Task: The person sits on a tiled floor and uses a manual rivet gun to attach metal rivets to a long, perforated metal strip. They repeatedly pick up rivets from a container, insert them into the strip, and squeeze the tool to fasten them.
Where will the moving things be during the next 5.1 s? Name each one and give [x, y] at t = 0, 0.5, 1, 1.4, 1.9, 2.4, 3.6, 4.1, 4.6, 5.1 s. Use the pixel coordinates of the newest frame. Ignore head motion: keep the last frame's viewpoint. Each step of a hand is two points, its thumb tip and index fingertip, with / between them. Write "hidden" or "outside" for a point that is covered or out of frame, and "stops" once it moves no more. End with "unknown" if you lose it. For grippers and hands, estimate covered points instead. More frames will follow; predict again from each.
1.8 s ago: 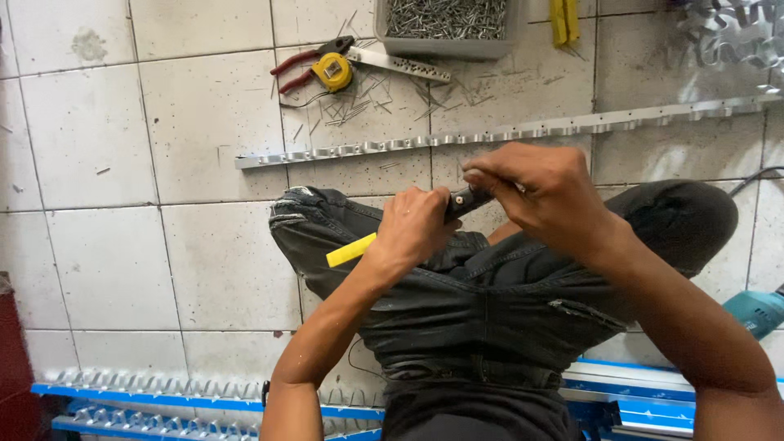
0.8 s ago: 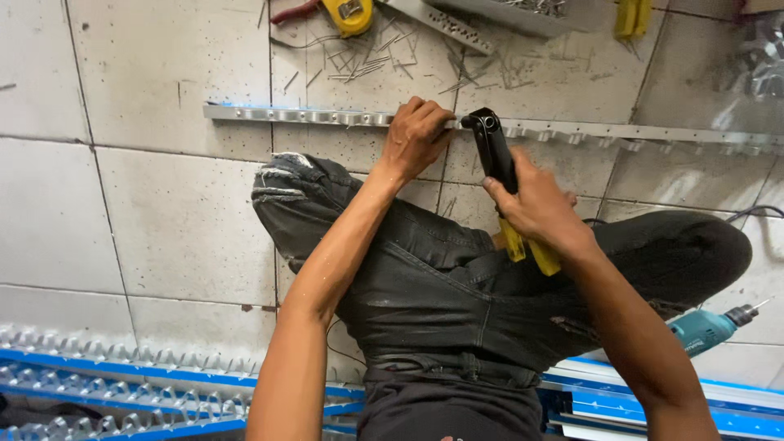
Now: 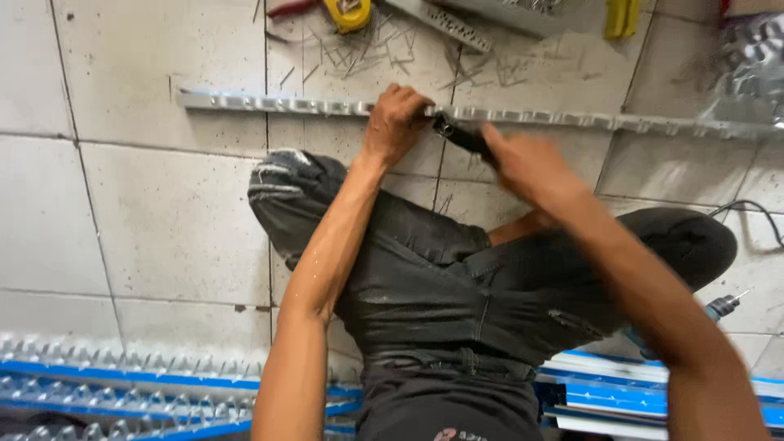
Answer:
black rivet gun with yellow handles: [488, 149] [488, 138] [476, 148] [471, 157] [479, 161] [473, 161] [457, 164] [469, 157] [491, 196] [470, 173]
long perforated metal strip: [492, 115] [483, 108] [479, 104] [502, 109] stops
left hand: [429, 113]/[432, 107] [426, 107]/[423, 98] [425, 106]/[422, 90] [448, 101]/[475, 121] [437, 101]/[470, 124] [434, 102]/[465, 124] [406, 91]/[464, 109] [480, 123]/[482, 137] [501, 203]/[478, 204] [486, 197]/[468, 178]
right hand: [496, 164]/[487, 142] [500, 159]/[490, 133] [460, 161]/[479, 108] [460, 180]/[484, 138] [479, 201]/[497, 199] [469, 195]/[485, 188] [449, 191]/[463, 190] [465, 197]/[489, 221] outside [555, 26]/[565, 27]

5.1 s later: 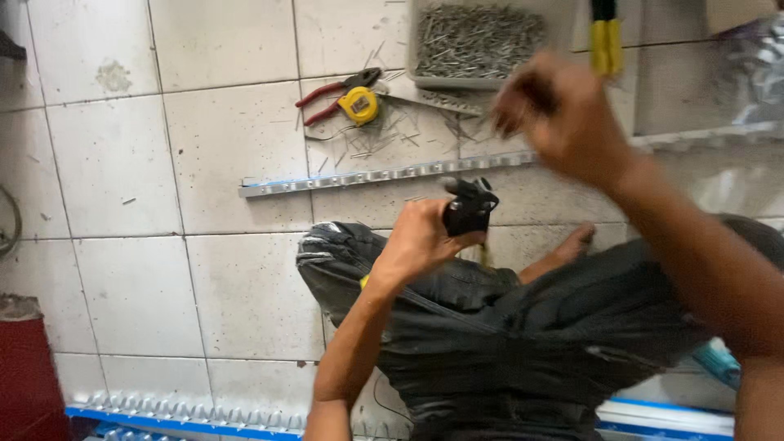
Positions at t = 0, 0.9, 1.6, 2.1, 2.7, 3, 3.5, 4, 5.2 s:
black rivet gun with yellow handles: [466, 220] [473, 264] [551, 212] [487, 201] [491, 187] [463, 212] stops
long perforated metal strip: [521, 159] [521, 159] [512, 157] [475, 159] [471, 159] [489, 165] stops
small silver rivet: [488, 120] [502, 246] [497, 140] [437, 164] [433, 166] hidden hidden hidden hidden
left hand: [483, 239]/[465, 225] [499, 275]/[474, 262] [459, 176]/[457, 152] [439, 167]/[437, 160] [444, 166]/[436, 156] [441, 184]/[449, 193] [426, 171]/[460, 182] [422, 175]/[455, 183] [419, 172]/[455, 183]
right hand: [497, 98]/[505, 98] [501, 242]/[513, 242] [517, 237]/[513, 213] [474, 212]/[487, 199] [489, 205]/[487, 174] [462, 227]/[463, 164] [474, 236]/[489, 232] [470, 241]/[487, 229] [458, 250]/[483, 230]

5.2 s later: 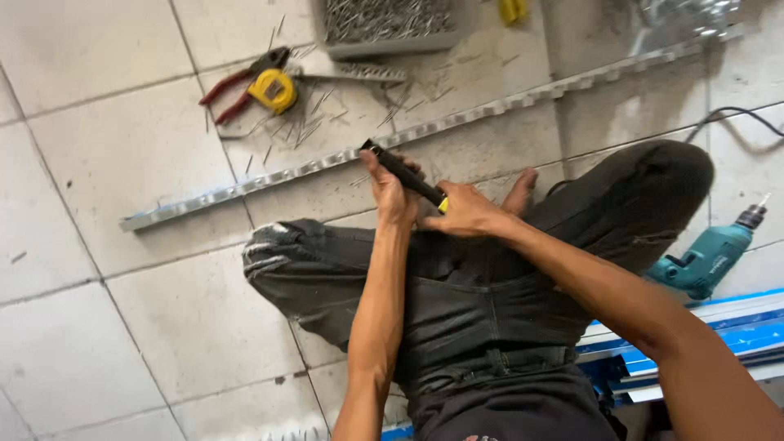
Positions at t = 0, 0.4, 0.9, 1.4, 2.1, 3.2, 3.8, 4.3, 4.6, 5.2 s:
black rivet gun with yellow handles: [416, 184] [422, 182] [414, 169] [421, 228] [437, 211] [468, 243] [470, 181] [445, 168] [430, 159] [429, 182]
long perforated metal strip: [435, 126] [435, 126] [435, 126] [435, 126] [435, 126] [435, 126] [409, 143] [390, 145] [385, 149] [395, 142]
small silver rivet: hidden hidden hidden hidden [510, 129] hidden [400, 153] [388, 150] [373, 155] hidden
left hand: [358, 152]/[397, 157] [342, 156]/[406, 136] [418, 168]/[401, 173] [437, 226]/[418, 224] [460, 229]/[427, 222] [514, 247]/[481, 230] [399, 154]/[391, 135] [392, 146]/[389, 139] [378, 153]/[377, 144] [378, 147]/[418, 156]
right hand: [415, 223]/[435, 199] [428, 203]/[443, 204] [444, 181]/[459, 206] [359, 33]/[367, 31] [505, 131]/[521, 146] [523, 273]/[503, 197] [456, 198]/[457, 163] [435, 182]/[441, 158] [438, 168]/[428, 151] [431, 218]/[433, 163]

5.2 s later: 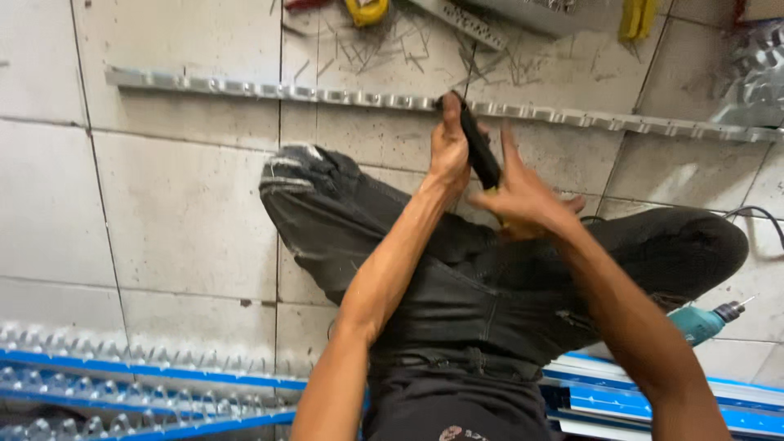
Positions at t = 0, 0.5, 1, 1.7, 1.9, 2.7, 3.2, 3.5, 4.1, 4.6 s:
black rivet gun with yellow handles: [484, 159] [482, 163] [475, 157] [485, 159] [475, 158] [490, 162] [484, 190] [459, 185] [481, 222] [567, 213]
small silver rivet: hidden hidden hidden hidden hidden hidden hidden outside [551, 219] [538, 129]
left hand: [452, 101]/[483, 128] [443, 102]/[473, 122] [439, 101]/[471, 122] [441, 104]/[471, 126] [435, 103]/[470, 123] [514, 137]/[510, 149] [505, 204]/[479, 197] [481, 205]/[462, 192] [501, 235]/[480, 217] [507, 162]/[504, 130]
right hand: [469, 196]/[492, 142] [483, 205]/[497, 202] [477, 202]/[496, 192] [469, 207]/[498, 194] [466, 198]/[481, 189] [474, 207]/[490, 227] outside outside [543, 228]/[556, 212] [541, 218]/[543, 193]

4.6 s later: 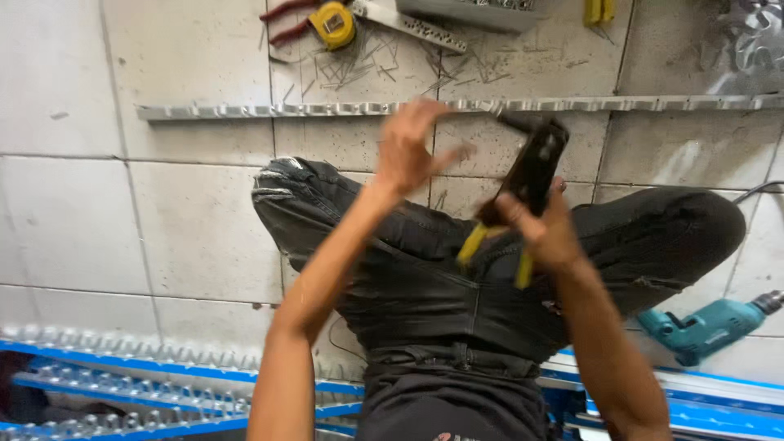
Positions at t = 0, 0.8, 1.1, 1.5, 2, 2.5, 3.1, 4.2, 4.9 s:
black rivet gun with yellow handles: [527, 186] [475, 132] [444, 136] [463, 155] [464, 155] [462, 147] [457, 152] [452, 152] [450, 166]
long perforated metal strip: [466, 107] [395, 95] [361, 92] stops
small silver rivet: [486, 108] [424, 97] hidden hidden hidden hidden hidden hidden hidden
left hand: [469, 144]/[461, 114] [428, 96]/[431, 89] [412, 110]/[414, 112] [427, 103]/[456, 127] [423, 101]/[459, 122] [411, 99]/[450, 115] [412, 101]/[451, 120] [464, 143]/[456, 146] [465, 164]/[450, 173]
right hand: [496, 191]/[507, 171] [462, 144]/[475, 121] [440, 155]/[449, 96] [460, 189]/[468, 175] [470, 181]/[483, 161] [477, 186]/[489, 184] [460, 190]/[479, 189] [467, 193]/[479, 221] outside

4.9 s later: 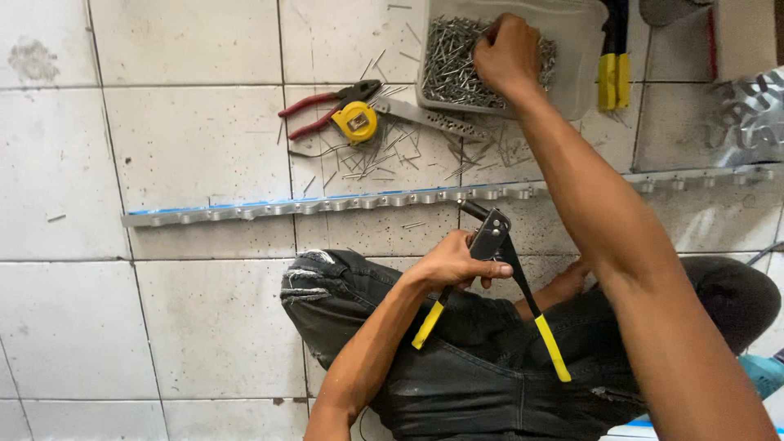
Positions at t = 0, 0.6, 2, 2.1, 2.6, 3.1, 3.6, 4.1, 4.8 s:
black rivet gun with yellow handles: [494, 269] [512, 295] [520, 235] [518, 232] [490, 229] [504, 231] [501, 241] [506, 247] [504, 255]
long perforated metal strip: [456, 194] [456, 194] [400, 200] [394, 197] [376, 213] stops
small silver rivet: hidden [617, 314] [466, 198] [463, 194] [435, 195] hidden hidden hidden hidden
left hand: [511, 271]/[493, 274] [524, 306]/[504, 292] [460, 190]/[464, 183] [460, 189]/[463, 182] [437, 204]/[434, 189] [469, 196]/[505, 217] [463, 195]/[494, 208] [455, 200]/[493, 218] [460, 201]/[499, 224]
right hand: [491, 42]/[491, 52] [628, 311]/[624, 301] [512, 250]/[522, 223] [511, 250]/[523, 225] [486, 248]/[490, 180] [505, 269]/[517, 259] [489, 280]/[522, 268] [507, 288]/[525, 274] [504, 283]/[520, 251]

